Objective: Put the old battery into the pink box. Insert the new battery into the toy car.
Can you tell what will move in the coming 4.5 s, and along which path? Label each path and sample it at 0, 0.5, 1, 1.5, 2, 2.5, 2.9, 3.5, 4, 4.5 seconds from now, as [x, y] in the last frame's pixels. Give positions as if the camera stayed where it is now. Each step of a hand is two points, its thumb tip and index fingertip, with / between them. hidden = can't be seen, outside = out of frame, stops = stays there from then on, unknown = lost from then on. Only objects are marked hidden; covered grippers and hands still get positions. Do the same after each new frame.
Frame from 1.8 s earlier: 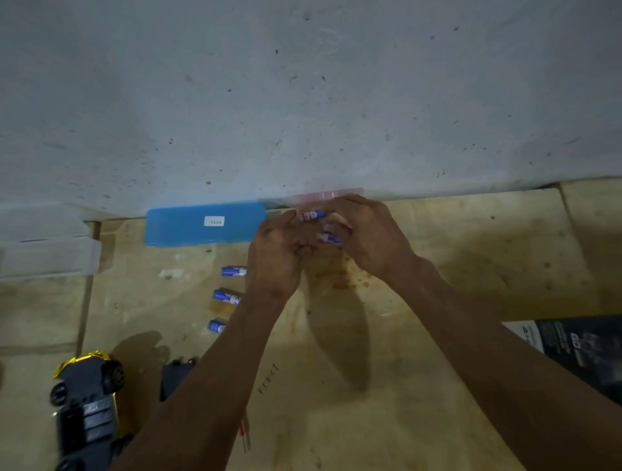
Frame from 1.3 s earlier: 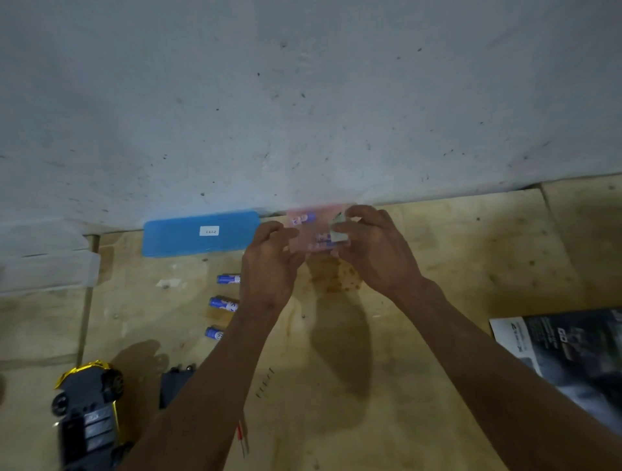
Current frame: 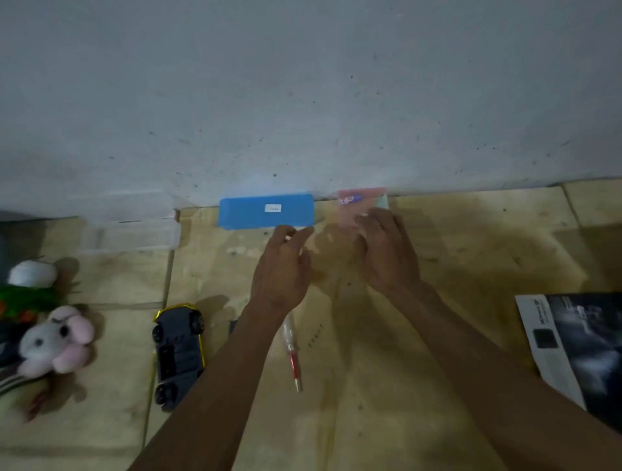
yellow and black toy car: [180, 354] [180, 354] [175, 352] [181, 349] [185, 346] [87, 373] outside outside outside outside
blue AA battery: [287, 249] [287, 249] [282, 265] [276, 283] [269, 304] [153, 375] [118, 441] outside outside outside
blue AA battery: [280, 269] [280, 269] [276, 264] [255, 287] [220, 324] [156, 393] [133, 459] outside outside [27, 408]
blue AA battery: hidden hidden hidden hidden hidden [162, 412] outside outside outside [25, 425]
left hand: [306, 250]/[310, 228] [200, 374]/[160, 331] [206, 376]/[156, 326] [212, 374]/[161, 323] [212, 385]/[159, 322] [153, 453]/[55, 328] outside outside outside outside
right hand: [356, 240]/[357, 221] [256, 286]/[276, 250] [266, 269]/[277, 253] [268, 262]/[288, 270] [269, 264]/[255, 293] [134, 376]/[134, 350] outside/[82, 440] outside outside outside/[9, 411]

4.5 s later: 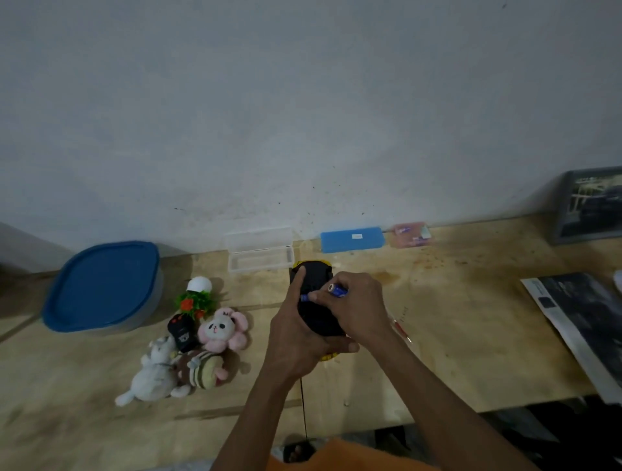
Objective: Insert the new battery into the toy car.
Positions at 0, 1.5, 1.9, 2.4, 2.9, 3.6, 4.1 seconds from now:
yellow and black toy car: [316, 307] [347, 280] [340, 276] stops
blue AA battery: [307, 297] [336, 271] [330, 268] [331, 270] stops
blue AA battery: [335, 289] [346, 269] [341, 264] [329, 275] [332, 283] [339, 278] [338, 279]
blue AA battery: [342, 292] [366, 267] [360, 261] hidden hidden [367, 265] [351, 260]
left hand: [361, 349]/[305, 268] [391, 317]/[328, 243] [384, 306]/[322, 240] [366, 318]/[328, 247] [368, 317]/[329, 248] stops
right hand: [310, 292]/[323, 294] [340, 281]/[340, 269] [335, 272]/[338, 258] [330, 280]/[316, 269] [337, 281]/[330, 279] [357, 246]/[352, 236] [359, 244]/[354, 249]

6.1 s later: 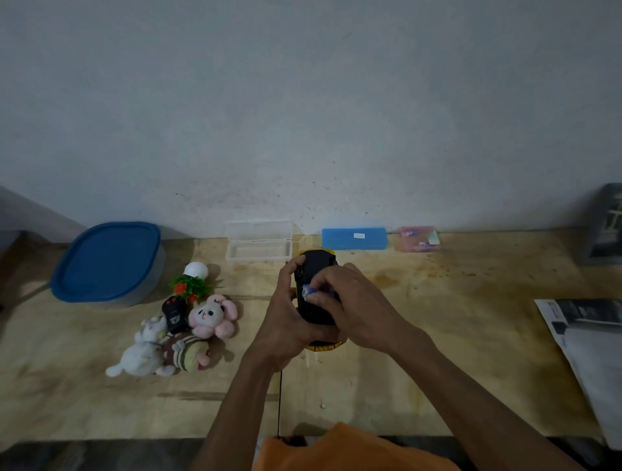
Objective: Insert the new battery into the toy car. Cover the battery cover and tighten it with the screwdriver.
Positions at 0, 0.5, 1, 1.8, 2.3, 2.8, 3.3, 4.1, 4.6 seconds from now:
yellow and black toy car: [318, 299] [317, 295] [315, 295] [313, 295] [300, 300] [288, 322] [306, 313] [299, 311] [290, 317]
blue AA battery: [315, 282] [315, 283] [314, 284] [311, 285] [299, 289] [289, 313] [304, 305] [297, 304] [289, 309]
blue AA battery: [310, 291] [310, 293] [313, 292] [305, 294] [293, 298] [288, 321] [306, 312] [299, 311] [290, 316]
blue AA battery: [310, 291] [329, 294] [315, 301] [308, 304] [299, 308] [289, 329] [307, 319] [300, 318] [290, 324]
left hand: [338, 341]/[315, 260] [338, 335]/[312, 257] [339, 336]/[310, 258] [334, 338]/[309, 257] [323, 343]/[299, 260] [306, 361]/[287, 290] [323, 344]/[300, 287] [321, 341]/[292, 284] [310, 349]/[283, 288]
right hand: [308, 293]/[311, 288] [331, 291]/[332, 280] [327, 298]/[328, 293] [308, 297]/[333, 282] [292, 288]/[323, 287] [354, 304]/[355, 308] [337, 320]/[358, 314] [350, 308]/[352, 307] [356, 307]/[353, 308]

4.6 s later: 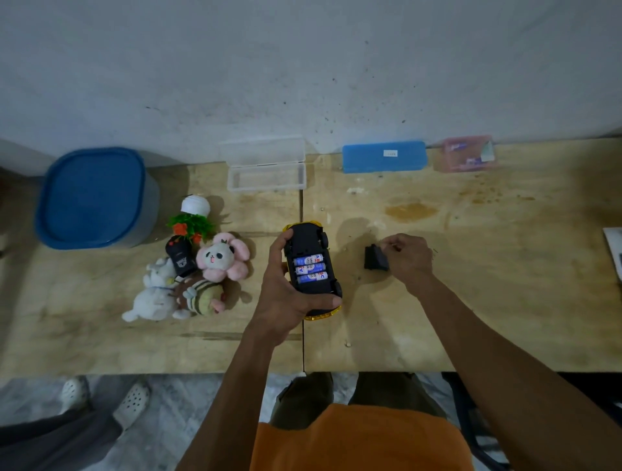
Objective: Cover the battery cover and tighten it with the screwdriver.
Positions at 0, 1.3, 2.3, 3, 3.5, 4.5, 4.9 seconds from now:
yellow and black toy car: [311, 270] [317, 240] [332, 242] [338, 243] [334, 239] [323, 219] [349, 228]
black battery cover: [376, 257] [319, 232] [333, 231] [337, 233] [335, 231] [322, 215] [349, 225]
left hand: [338, 307]/[300, 234] [344, 290]/[314, 188] [359, 293]/[327, 186] [366, 296]/[332, 184] [364, 292]/[328, 182] [318, 208]/[302, 159] [348, 218]/[337, 177]
right hand: [385, 244]/[381, 246] [326, 217]/[328, 205] [338, 218]/[337, 203] [345, 219]/[342, 201] [342, 213]/[340, 197] [333, 204]/[360, 182] [367, 211]/[383, 202]

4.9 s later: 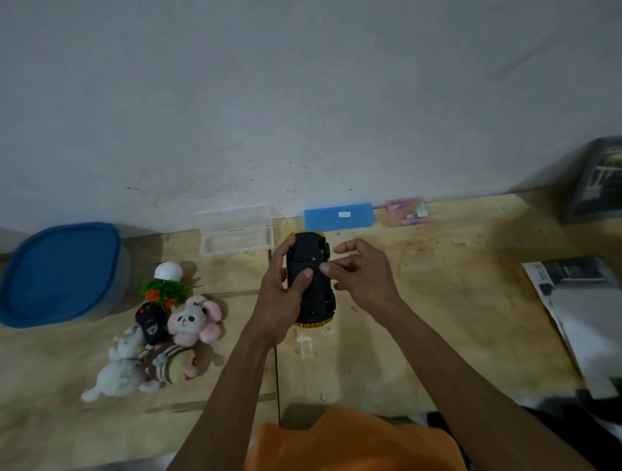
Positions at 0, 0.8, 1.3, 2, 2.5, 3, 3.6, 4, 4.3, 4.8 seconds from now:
yellow and black toy car: [311, 279] [325, 301] [323, 295] [318, 296] [320, 295] [320, 295] [315, 294] [311, 294] stops
black battery cover: [311, 277] [325, 298] [324, 292] [319, 293] [320, 293] [320, 292] [315, 291] [311, 292] stops
red and clear screwdriver: hidden [371, 282] [358, 249] [351, 248] [348, 249] [336, 250] [328, 253] [323, 251] stops
left hand: [309, 270]/[297, 237] [326, 292]/[312, 263] [325, 287]/[308, 250] [319, 289]/[302, 249] [322, 288]/[306, 249] [321, 288]/[306, 248] [316, 288]/[299, 247] stops
right hand: [324, 264]/[337, 255] [372, 288]/[366, 282] [364, 240]/[371, 214] [358, 238]/[366, 211] [349, 241]/[359, 213] [336, 239]/[336, 210] [334, 232]/[330, 207] [329, 235]/[328, 206] [329, 233]/[327, 206] [319, 234]/[324, 213]

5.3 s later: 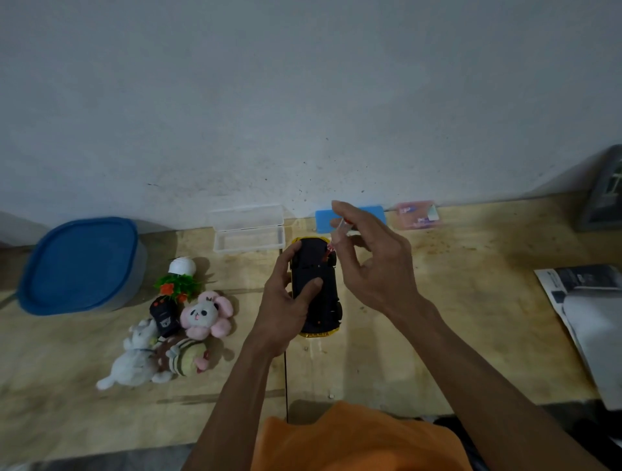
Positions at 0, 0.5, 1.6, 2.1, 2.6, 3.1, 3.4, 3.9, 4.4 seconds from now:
yellow and black toy car: [316, 286] [317, 291] [324, 308] [329, 290] [346, 292] [357, 297] [357, 303] [362, 306] [337, 314]
black battery cover: [316, 285] [317, 288] [315, 305] hidden hidden hidden hidden hidden hidden
red and clear screwdriver: [333, 241] [336, 240] [412, 294] [433, 284] [440, 289] [443, 296] [443, 290] [418, 279] [283, 250]
left hand: [319, 279]/[302, 241] [318, 283]/[302, 244] [304, 291]/[286, 264] [319, 298]/[306, 273] [337, 298]/[322, 280] [357, 310]/[344, 289] [359, 317]/[348, 297] [363, 306]/[342, 288] [249, 285]/[232, 268]
right hand: [339, 228]/[340, 201] [340, 227]/[350, 194] [424, 280]/[440, 260] [439, 265]/[445, 246] [445, 269]/[450, 250] [448, 276]/[453, 256] [449, 270]/[454, 252] [421, 260]/[424, 245] [283, 259]/[283, 253]

